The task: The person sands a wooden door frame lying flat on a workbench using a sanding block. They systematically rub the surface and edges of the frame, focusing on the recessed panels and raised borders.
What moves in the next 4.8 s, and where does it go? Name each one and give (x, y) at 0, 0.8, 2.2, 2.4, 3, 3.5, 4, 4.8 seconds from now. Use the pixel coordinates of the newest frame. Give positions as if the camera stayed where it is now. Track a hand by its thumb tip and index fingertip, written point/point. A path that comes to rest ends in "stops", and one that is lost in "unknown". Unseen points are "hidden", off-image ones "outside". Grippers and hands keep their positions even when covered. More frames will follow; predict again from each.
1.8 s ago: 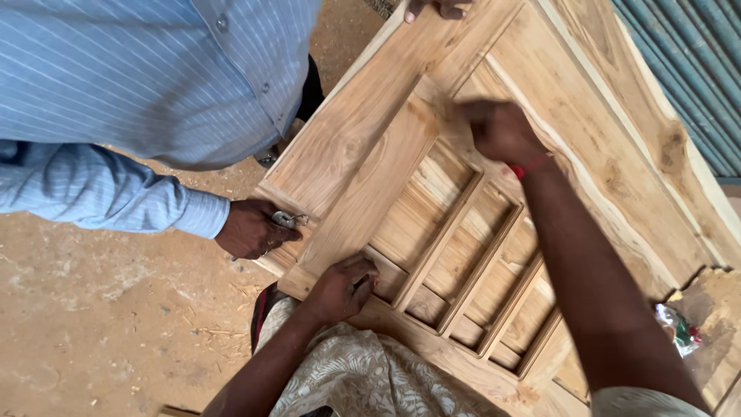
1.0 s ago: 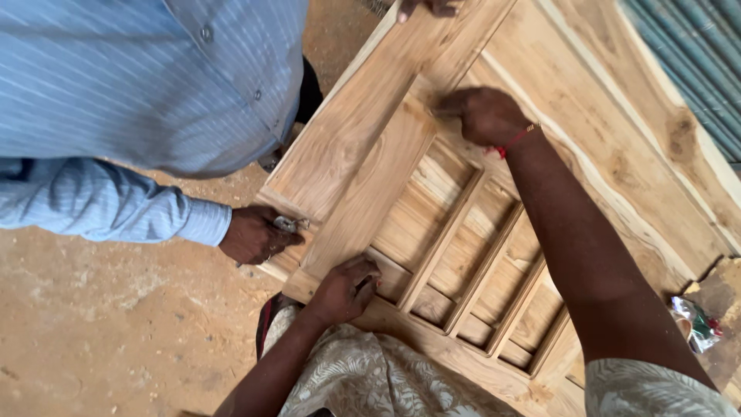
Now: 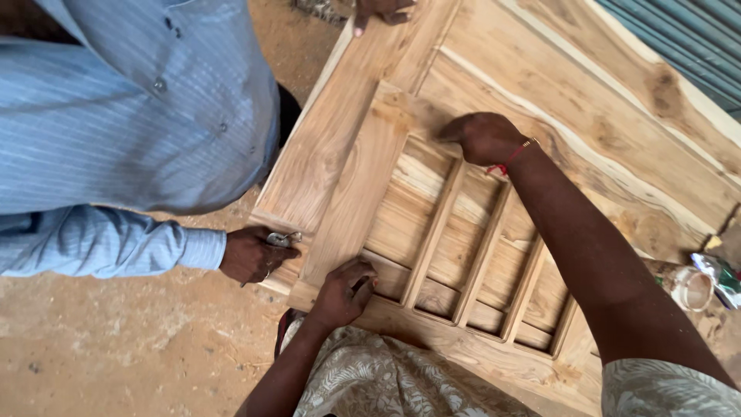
small metal putty scraper: (433, 131) (441, 146) (430, 125) (465, 146) (438, 126) (439, 104) (456, 137) (444, 110)
right hand: (471, 141)/(440, 134) (452, 166)/(437, 147) (459, 136)/(431, 129) (499, 150)/(463, 145) (450, 137)/(436, 120) (461, 120)/(438, 106) (498, 140)/(459, 138) (456, 116)/(441, 103)

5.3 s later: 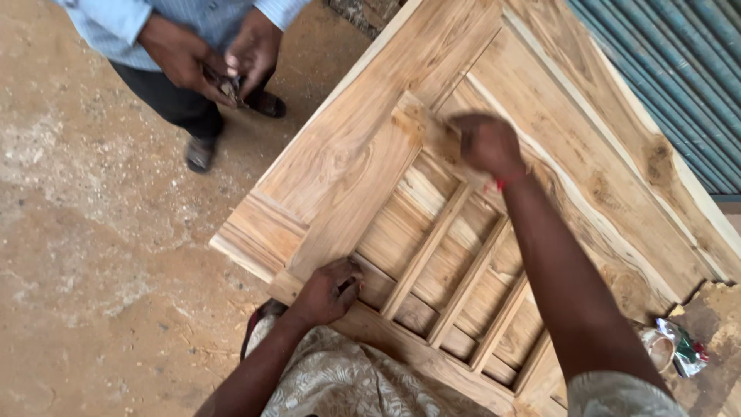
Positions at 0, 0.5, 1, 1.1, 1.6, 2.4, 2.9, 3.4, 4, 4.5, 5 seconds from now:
small metal putty scraper: (447, 125) (455, 127) (484, 160) (476, 142) (441, 128) (462, 245) (426, 325) (344, 249) (310, 265) (325, 274) (300, 251)
left hand: (359, 285)/(360, 278) (360, 284)/(360, 278) (368, 277)/(368, 271) (370, 277)/(370, 272) (375, 281)/(375, 277) (406, 277)/(412, 270) (312, 253)/(316, 251) (341, 203)/(335, 191) (335, 214)/(327, 198) (337, 203)/(325, 202) (334, 204)/(323, 202)
right hand: (458, 138)/(445, 124) (487, 137)/(451, 128) (498, 168)/(484, 154) (487, 155)/(476, 138) (461, 138)/(441, 123) (471, 260)/(465, 232) (428, 338)/(434, 317) (323, 282)/(338, 250) (308, 295)/(314, 268) (329, 303)/(333, 278) (271, 274)/(296, 251)

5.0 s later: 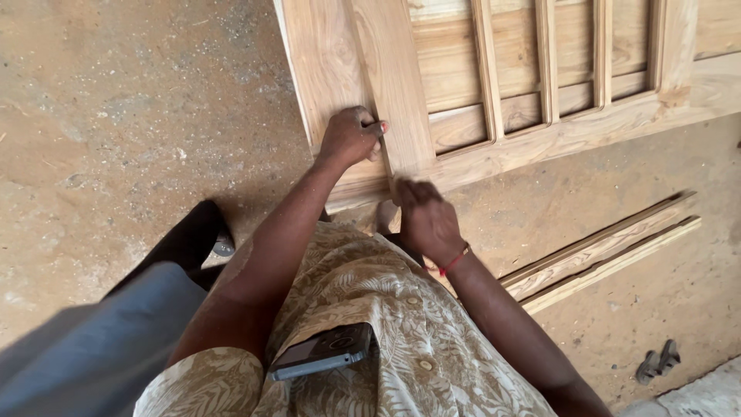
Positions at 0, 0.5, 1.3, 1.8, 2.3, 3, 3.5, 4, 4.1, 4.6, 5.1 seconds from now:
small metal putty scraper: (403, 182) (412, 184) (426, 187) (436, 176) (448, 164) (416, 183) (453, 150) (457, 153) (460, 153) (440, 153) (385, 117)
left hand: (386, 124)/(376, 132) (384, 124)/(375, 131) (384, 124)/(376, 129) (389, 119)/(380, 127) (378, 123)/(368, 130) (376, 128)/(365, 135) (461, 179)/(458, 187) (464, 179)/(462, 179) (462, 182)/(463, 181) (448, 174)/(453, 168) (395, 139)/(395, 137)
right hand: (402, 215)/(400, 184) (395, 215)/(392, 184) (451, 210)/(427, 189) (434, 209)/(436, 184) (474, 186)/(454, 162) (433, 206)/(418, 179) (499, 157)/(464, 129) (477, 176)/(502, 134) (476, 177)/(503, 132) (481, 186)/(475, 163) (441, 187)/(437, 154)

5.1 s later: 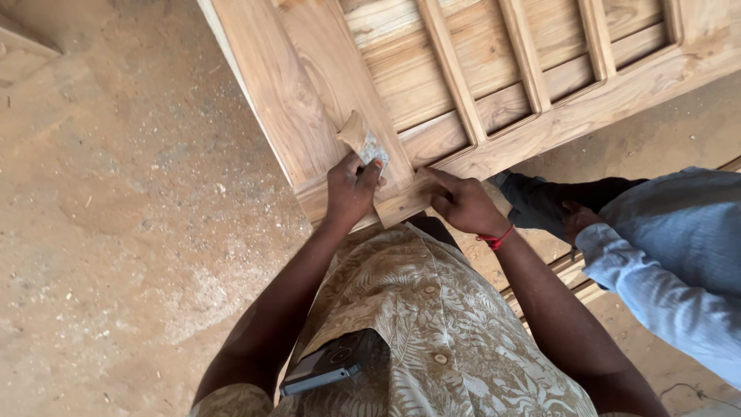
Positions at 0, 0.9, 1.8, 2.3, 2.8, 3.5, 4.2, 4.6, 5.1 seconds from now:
small metal putty scraper: (364, 141) (369, 143) (368, 143) (366, 145) (345, 151) (334, 154) (331, 152) (337, 140) (334, 137)
left hand: (377, 161)/(379, 158) (382, 163)/(383, 160) (381, 165)/(383, 162) (381, 166)/(383, 158) (361, 163)/(364, 158) (350, 164)/(354, 160) (349, 164)/(353, 159) (352, 156)/(356, 153) (349, 155)/(355, 147)
right hand: (434, 199)/(424, 166) (429, 196)/(419, 175) (438, 201)/(428, 173) (433, 202)/(418, 173) (435, 154)/(420, 112) (309, 58)/(328, 3) (324, 47)/outside (358, 124)/(349, 89) (350, 155)/(329, 113)

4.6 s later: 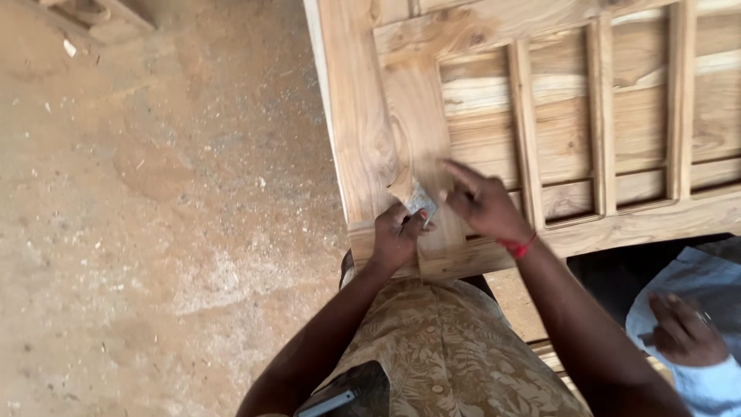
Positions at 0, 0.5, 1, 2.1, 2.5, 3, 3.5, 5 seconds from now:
right hand: (442, 193)/(440, 158) (426, 218)/(417, 176) (442, 120)/(444, 78) (421, 99)/(434, 61) (434, 98)/(439, 58) (444, 91)/(444, 62) (440, 98)/(440, 69) (521, 221)/(511, 200)

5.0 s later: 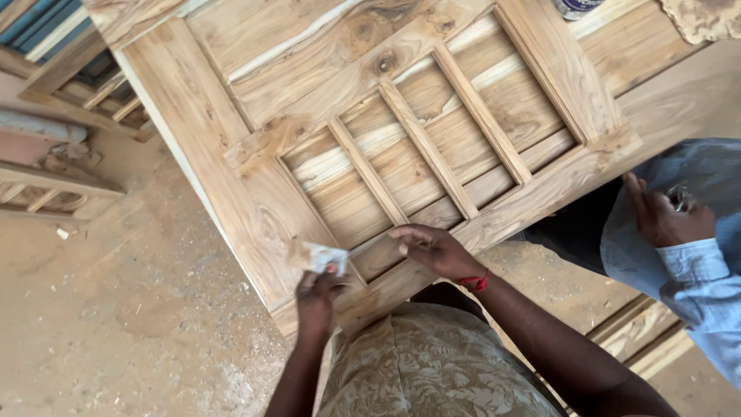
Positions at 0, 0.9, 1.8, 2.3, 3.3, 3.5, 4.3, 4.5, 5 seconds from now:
small metal putty scraper: (318, 257) (454, 61) (407, 84) (401, 82) (434, 63) (414, 60) (409, 70) (408, 73) (405, 78)
left hand: (330, 269)/(333, 264) (372, 249)/(370, 245) (355, 246)/(349, 245) (355, 246)/(346, 244) (354, 248)/(346, 246) (353, 247)/(344, 246) (349, 244)/(342, 243) stops
right hand: (401, 251)/(392, 235) (464, 62)/(458, 53) (419, 79)/(404, 78) (422, 76)/(402, 76) (464, 40)/(441, 62) (436, 55)/(411, 57) (399, 94)/(393, 82) (394, 127)/(377, 119) (428, 89)/(404, 86)

